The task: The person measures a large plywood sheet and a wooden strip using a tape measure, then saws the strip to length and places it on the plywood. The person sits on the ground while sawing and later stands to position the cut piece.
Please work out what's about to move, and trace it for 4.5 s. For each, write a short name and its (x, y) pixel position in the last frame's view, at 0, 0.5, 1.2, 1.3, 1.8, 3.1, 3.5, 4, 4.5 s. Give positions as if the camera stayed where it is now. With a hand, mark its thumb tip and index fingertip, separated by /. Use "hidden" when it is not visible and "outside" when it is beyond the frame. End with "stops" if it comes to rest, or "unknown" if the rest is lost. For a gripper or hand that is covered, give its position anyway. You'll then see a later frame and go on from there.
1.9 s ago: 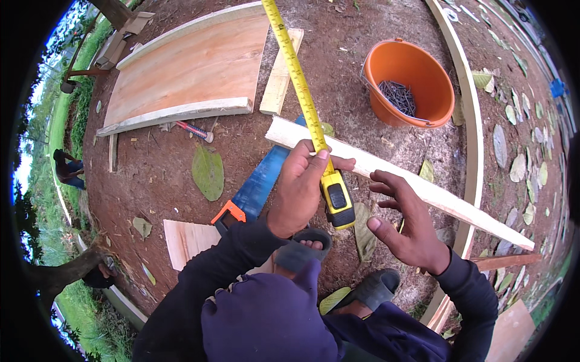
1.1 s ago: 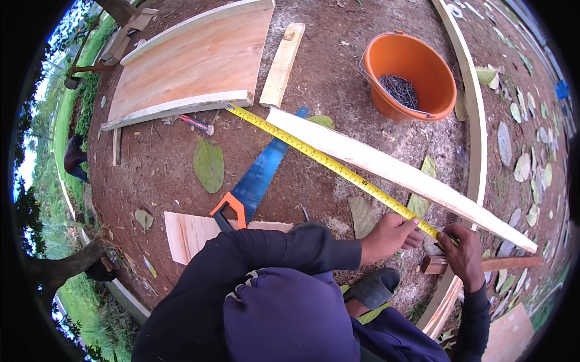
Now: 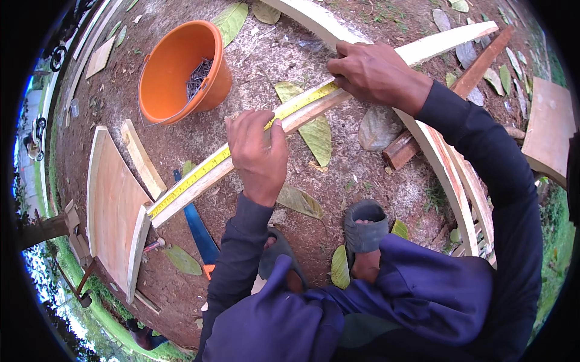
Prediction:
yellow and black tape measure: (313, 96) (308, 101) (313, 101) (313, 101) (314, 98) (428, 59) (393, 96) (343, 149) (298, 195)
hand saw with orange handle: (201, 235) (201, 235) (201, 235) (201, 235) (201, 235) (201, 235) (201, 235) (215, 240) (231, 212)
long pale wooden strip: (322, 102) (322, 102) (322, 102) (322, 102) (322, 102) (304, 99) (314, 78) (312, 79) (358, 88)
left hand: (275, 124)/(272, 116) (272, 128)/(269, 124) (295, 121)/(293, 116) (295, 121)/(292, 116) (294, 118)/(291, 115) (316, 94)/(282, 75) (336, 82)/(327, 78) (339, 83)/(328, 76) (326, 103)/(323, 99)
right hand: (338, 73)/(346, 73) (332, 78)/(346, 75) (335, 84)/(342, 78) (335, 84)/(342, 78) (333, 78)/(343, 74) (410, 55)/(410, 42) (342, 201)/(332, 183) (232, 289)/(229, 279) (266, 255)/(255, 244)

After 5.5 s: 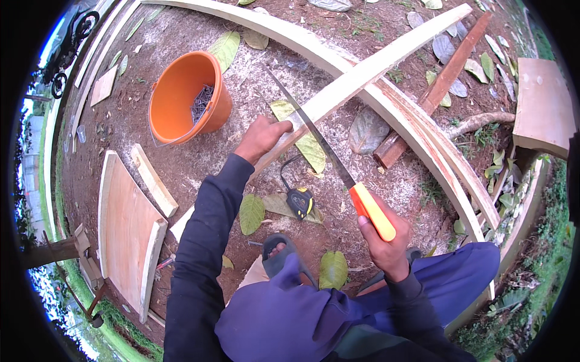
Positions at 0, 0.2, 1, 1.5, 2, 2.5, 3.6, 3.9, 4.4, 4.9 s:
hand saw with orange handle: (337, 165) (342, 178) (333, 164) (358, 145) (369, 153) (365, 142) (357, 136) (348, 119) (344, 112) (339, 110)
long pale wooden strip: (317, 107) (320, 109) (322, 97) (341, 102) (341, 99) (329, 94) (337, 90) stops
left hand: (286, 127)/(287, 133) (288, 133)/(285, 140) (285, 116)/(281, 122) (300, 124)/(289, 126) (303, 124)/(292, 135) (310, 101)/(311, 107) (314, 99)/(317, 103) (317, 101)/(313, 108) (317, 126)/(297, 108) (312, 124)/(297, 112)
right hand: (362, 218)/(369, 191) (358, 225)/(363, 197) (350, 217)/(357, 185) (393, 191)/(381, 153) (404, 199)/(400, 168) (398, 185)/(395, 156) (386, 184)/(386, 155) (381, 174)/(379, 145) (375, 157)/(375, 128) (375, 159)/(373, 131)

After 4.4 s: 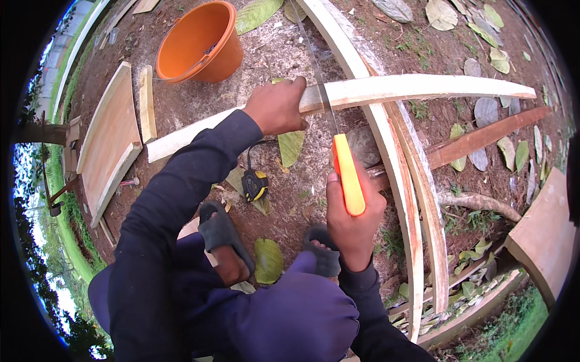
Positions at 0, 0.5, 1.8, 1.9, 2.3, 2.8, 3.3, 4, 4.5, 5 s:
hand saw with orange handle: (333, 119) (330, 115) (336, 152) (327, 87) (335, 138) (343, 177) (338, 160) (350, 210) (343, 183) (334, 143)
left hand: (304, 120)/(294, 94) (299, 116)/(292, 98) (303, 117)/(293, 99) (303, 116)/(294, 98) (304, 120)/(293, 99) (273, 126)/(259, 108) (271, 127)/(261, 108) (273, 129)/(263, 110) stops
right hand: (334, 182)/(351, 152) (335, 184)/(349, 154) (337, 204)/(352, 173) (330, 161)/(343, 132) (337, 198)/(351, 168) (345, 239)/(352, 245) (340, 216)/(347, 225) (353, 275)/(358, 271) (345, 245)/(351, 245) (337, 202)/(344, 208)

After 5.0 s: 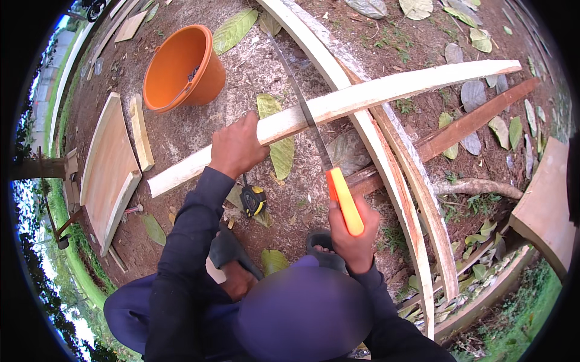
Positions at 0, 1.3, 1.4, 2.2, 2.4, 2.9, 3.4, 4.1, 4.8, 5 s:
hand saw with orange handle: (323, 152) (305, 126) (304, 125) (279, 79) (275, 75) (304, 149) (289, 108) (323, 168) (305, 133) (285, 92)
long pale wooden strip: (331, 106) (330, 105) (331, 104) (332, 72) (335, 73) (313, 87) (318, 81) stops
left hand: (264, 146)/(250, 130) (263, 144)/(249, 129) (261, 143)/(248, 128) (253, 125)/(242, 106) (259, 130)/(245, 107) (270, 121)/(257, 104) (265, 114)/(257, 102) (265, 121)/(257, 109) stops
right hand: (333, 209)/(339, 214) (308, 165)/(317, 172) (306, 164)/(316, 171) (290, 122)/(300, 124) (287, 110)/(295, 115) (315, 204)/(332, 215) (301, 154)/(312, 164) (336, 223)/(345, 229) (321, 188)/(324, 188) (298, 139)/(308, 146)

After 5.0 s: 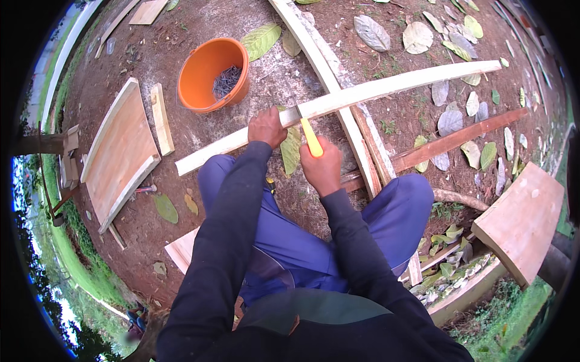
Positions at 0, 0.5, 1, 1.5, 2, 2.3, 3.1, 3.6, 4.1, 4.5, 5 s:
hand saw with orange handle: (303, 118) (302, 114) (300, 108) (300, 106) (295, 105) (315, 155) (307, 145) (311, 144) (308, 143) (299, 101) (299, 103)
right hand: (308, 151)/(314, 156) (308, 145)/(312, 149) (303, 139)/(308, 145) (304, 142)/(311, 148) (298, 137)/(304, 143) (320, 186)/(325, 190) (310, 175)/(317, 179) (317, 177)/(324, 184) (312, 172)/(318, 176) (302, 131)/(309, 138) (304, 139)/(310, 146)

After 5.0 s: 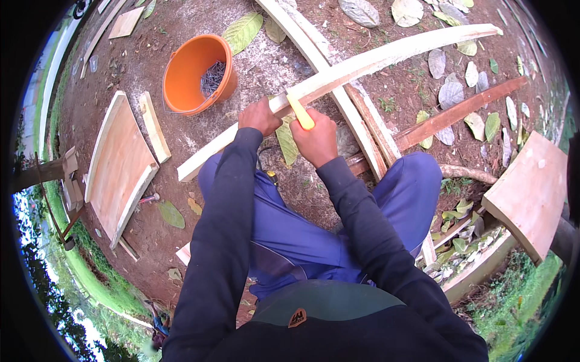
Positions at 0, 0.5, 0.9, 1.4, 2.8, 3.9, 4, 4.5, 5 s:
hand saw with orange handle: (289, 94) (288, 99) (289, 92) (288, 96) (291, 105) (298, 126) (319, 163) (323, 175) (322, 171)
right hand: (299, 131)/(307, 137) (299, 135)/(307, 140) (297, 128)/(304, 132) (298, 129)/(307, 136) (301, 142)/(308, 146) (306, 159)/(315, 164) (324, 196)/(330, 199) (328, 205)/(336, 211) (326, 202)/(333, 204)

